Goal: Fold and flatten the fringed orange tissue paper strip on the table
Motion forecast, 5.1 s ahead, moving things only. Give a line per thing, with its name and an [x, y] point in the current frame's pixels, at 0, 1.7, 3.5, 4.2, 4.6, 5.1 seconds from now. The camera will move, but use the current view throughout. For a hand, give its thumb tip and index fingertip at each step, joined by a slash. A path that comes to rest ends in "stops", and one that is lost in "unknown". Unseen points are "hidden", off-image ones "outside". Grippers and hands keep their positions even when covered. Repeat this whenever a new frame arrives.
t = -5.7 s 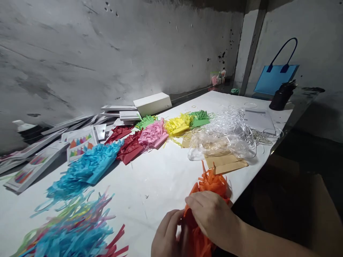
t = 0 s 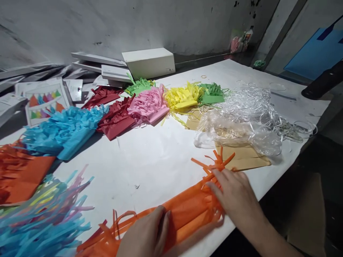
fringed orange tissue paper strip: [180, 214] [179, 221] [179, 225] stops
right hand: [210, 180]/[212, 170] [198, 191]/[199, 196] [193, 200]/[197, 203] [185, 213]/[187, 220] [196, 214]/[189, 212] [200, 221]/[194, 224]

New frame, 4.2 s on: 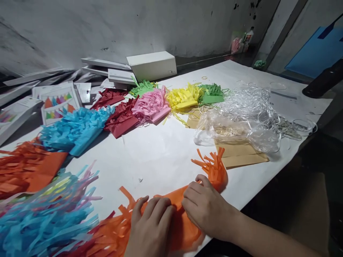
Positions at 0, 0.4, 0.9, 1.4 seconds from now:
right hand: [184, 204]/[186, 211] [194, 204]/[188, 204] [198, 211]/[193, 214] [193, 203]/[194, 209]

